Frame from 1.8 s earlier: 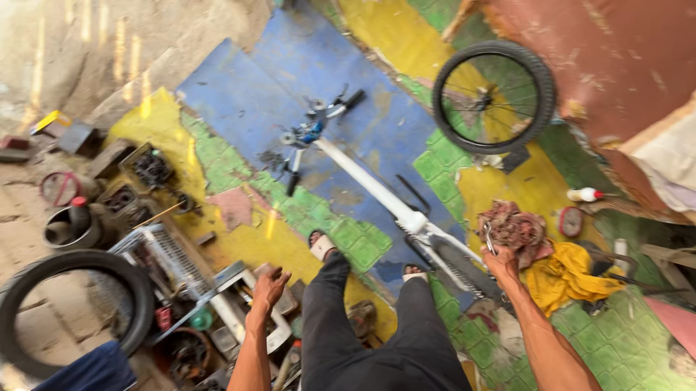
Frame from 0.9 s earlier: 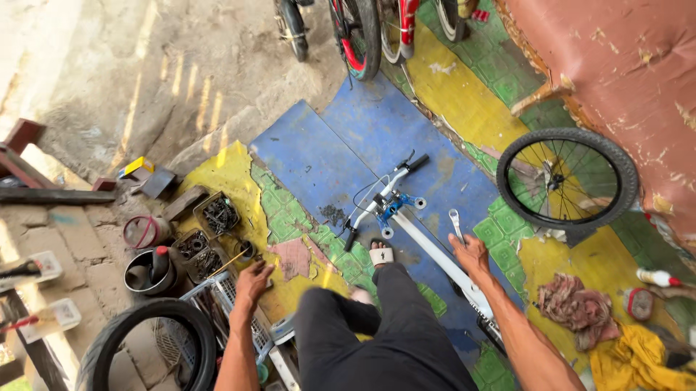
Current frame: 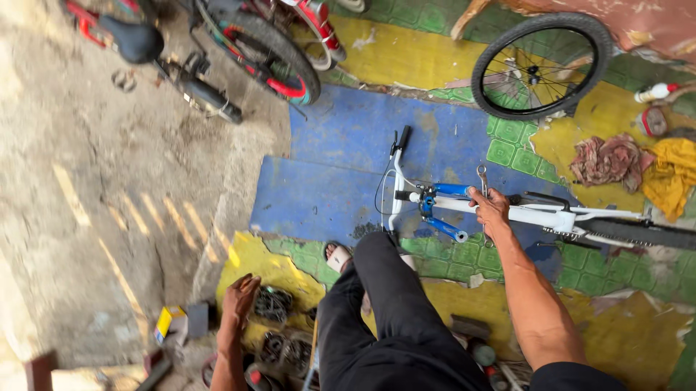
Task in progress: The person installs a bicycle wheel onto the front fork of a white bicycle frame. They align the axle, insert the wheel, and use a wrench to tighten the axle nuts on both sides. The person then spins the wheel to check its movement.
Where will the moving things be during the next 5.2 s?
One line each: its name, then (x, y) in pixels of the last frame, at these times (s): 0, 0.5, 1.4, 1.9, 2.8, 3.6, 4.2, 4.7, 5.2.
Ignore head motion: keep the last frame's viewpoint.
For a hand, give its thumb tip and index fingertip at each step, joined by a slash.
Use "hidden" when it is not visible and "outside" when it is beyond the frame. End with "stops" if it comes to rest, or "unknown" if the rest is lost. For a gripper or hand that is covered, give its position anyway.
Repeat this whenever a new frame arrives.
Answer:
black spoked bicycle wheel with knobby tire: (541, 67) (541, 67) (541, 67) (542, 65) (536, 80) (500, 55) (657, 14) (668, 166) (573, 224)
silver ratchet wrench: (484, 185) (478, 177) (451, 183) hidden hidden (451, 177) (504, 242) (472, 279) (434, 289)
left hand: (260, 275)/(253, 271) (294, 195)/(286, 188) (451, 64)/(441, 52) (535, 41)/(536, 12) (547, 73)/(546, 58) (524, 33)/(511, 34) outside outside (689, 247)/(647, 247)
right hand: (467, 184)/(473, 193) (470, 170)/(471, 184) (449, 178)/(447, 194) (432, 192)/(440, 201) (440, 181)/(444, 191) (455, 170)/(454, 176) (499, 245)/(483, 248) (466, 280)/(446, 283) (427, 290)/(410, 290)

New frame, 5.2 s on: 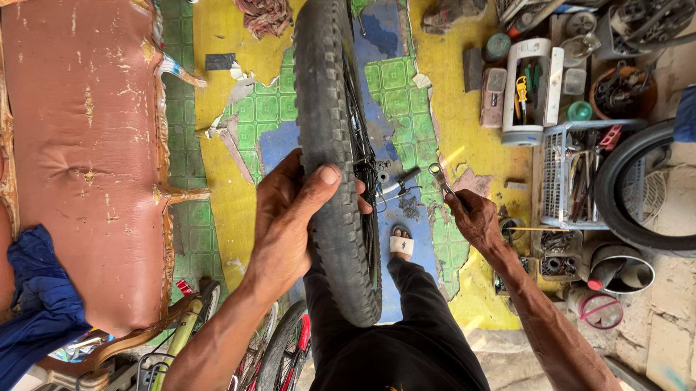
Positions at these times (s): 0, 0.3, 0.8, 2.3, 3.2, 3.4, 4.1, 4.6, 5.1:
black spoked bicycle wheel with knobby tire: (340, 165) (349, 165) (359, 177) (357, 179) (373, 187) (373, 186) (368, 188) (354, 183) (365, 181)
silver ratchet wrench: (445, 186) (447, 193) (447, 207) (382, 184) hidden hidden (412, 193) (382, 226) (404, 234)
left hand: (329, 171)/(340, 157) (343, 176)/(348, 167) (347, 198)/(349, 193) (359, 203)/(363, 195) (336, 192)/(344, 193) (345, 192)/(350, 193) (326, 179)/(335, 180) (328, 163)/(340, 175) (329, 156)/(350, 174)
right hand: (448, 197)/(453, 205) (450, 203)/(456, 213) (447, 216)/(452, 222) (381, 193)/(383, 181) (397, 194)/(393, 175) (388, 196)/(391, 177) (404, 204)/(398, 212) (378, 250)/(387, 219) (380, 252)/(387, 236)

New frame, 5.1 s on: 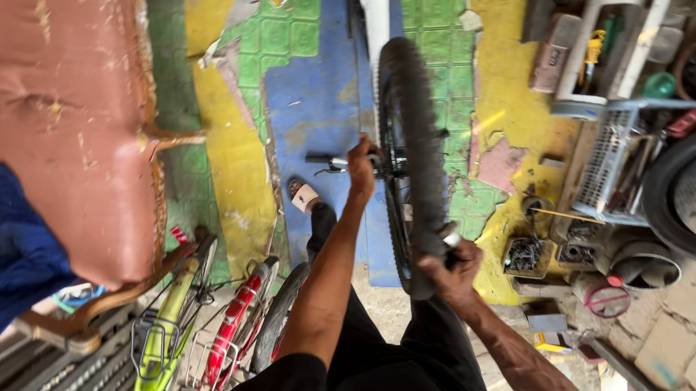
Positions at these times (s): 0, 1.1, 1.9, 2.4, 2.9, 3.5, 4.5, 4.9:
black spoked bicycle wheel with knobby tire: (411, 168) (421, 166) (418, 168) (418, 168) (413, 168) (384, 173) (373, 179) (403, 164)
silver ratchet wrench: (450, 240) (463, 221) (461, 226) (459, 230) (447, 237) (460, 179) (422, 172) (418, 168)
left hand: (361, 123)/(383, 148) (381, 178)/(380, 172) (364, 129)/(380, 158) (359, 125)/(373, 160) (357, 130)/(371, 156) (348, 132)/(360, 157) (324, 160)/(334, 150) (355, 176)/(380, 161)
right hand: (420, 261)/(426, 236) (439, 241)/(435, 234) (431, 247)/(429, 238) (427, 251)/(426, 238) (422, 254)/(423, 245) (458, 188)/(444, 192) (423, 183)/(425, 178) (427, 183)/(424, 174)

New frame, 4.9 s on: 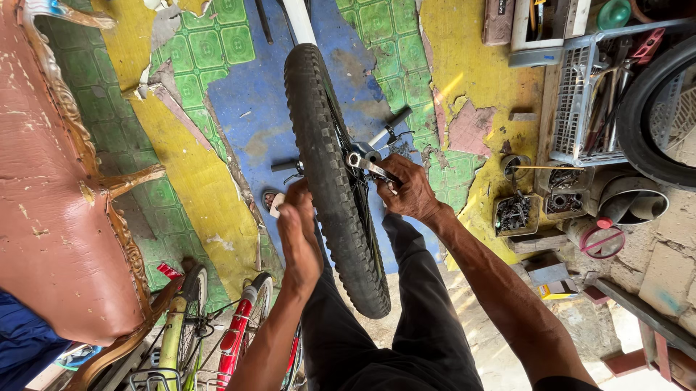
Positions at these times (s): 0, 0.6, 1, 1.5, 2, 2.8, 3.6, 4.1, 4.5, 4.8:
black spoked bicycle wheel with knobby tire: (337, 180) (335, 182) (331, 181) (331, 180) (331, 179) (330, 180) (362, 174) (381, 168) (370, 176) (346, 184)
silver ratchet wrench: (370, 167) (369, 168) (366, 171) (365, 171) (390, 176) (375, 175) (414, 148) (394, 136) (378, 127) (366, 120)
left hand: (283, 208)/(315, 180) (345, 211)/(328, 177) (336, 210)/(323, 178) (342, 213)/(323, 184) (336, 222)/(315, 187) (338, 224)/(315, 186) (272, 174)/(291, 161) (306, 147)/(328, 164) (310, 147)/(329, 168) (294, 154)/(317, 168)
right hand: (383, 181)/(377, 173) (380, 181)/(377, 169) (378, 181)/(378, 172) (379, 184)/(378, 173) (392, 194)/(386, 197) (379, 194)/(374, 194) (404, 176)/(408, 160) (397, 146)/(393, 153) (382, 129)/(377, 136) (374, 134)/(367, 148)

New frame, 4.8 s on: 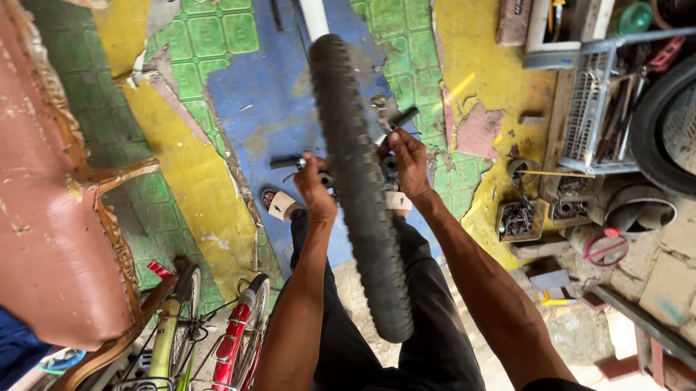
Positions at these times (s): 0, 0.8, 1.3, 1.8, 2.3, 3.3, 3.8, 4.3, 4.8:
black spoked bicycle wheel with knobby tire: (360, 187) (353, 187) (385, 179) (384, 178) (355, 185) stops
silver ratchet wrench: (384, 119) (421, 152) (466, 206) (439, 222) (395, 236) (374, 112) (359, 129) (362, 126) (408, 202)
left hand: (306, 153)/(329, 168) (298, 155)/(326, 161) (304, 158)/(343, 166) (321, 144)/(336, 160) (298, 160)/(296, 163) (389, 266)/(360, 221) (387, 262)/(367, 230) (383, 259)/(363, 225) (378, 253)/(360, 223)
right hand: (393, 134)/(384, 150) (404, 173)/(408, 163) (438, 263)/(437, 204) (406, 267)/(416, 216) (376, 273)/(385, 223) (370, 132)/(376, 141) (363, 134)/(370, 153) (369, 133)/(367, 142) (420, 216)/(409, 222)

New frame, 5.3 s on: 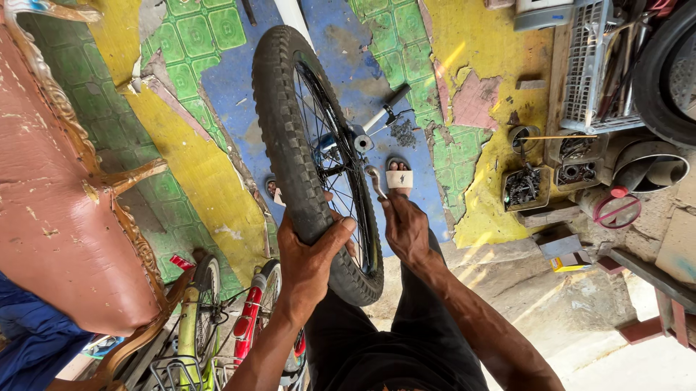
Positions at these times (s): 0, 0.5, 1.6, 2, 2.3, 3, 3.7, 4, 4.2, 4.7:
silver ratchet wrench: (377, 186) (401, 156) (380, 144) (405, 161) (422, 161) (412, 173) (373, 259) (365, 250) (363, 256) (418, 169)
left hand: (347, 224)/(332, 196) (344, 223)/(328, 195) (346, 220)/(331, 193) (263, 196)/(288, 181) (274, 180)/(296, 176) (292, 187)/(313, 184) (307, 206)/(308, 164) (331, 188)/(306, 158) (327, 190)/(306, 167) (283, 131)/(295, 136)
right hand: (388, 201)/(384, 201) (404, 177)/(396, 177) (377, 165)/(375, 157) (397, 176)/(403, 185) (412, 180)/(419, 191) (410, 192)/(414, 209) (350, 287)/(364, 243) (335, 283)/(354, 246) (331, 291)/(349, 250) (392, 185)/(382, 177)

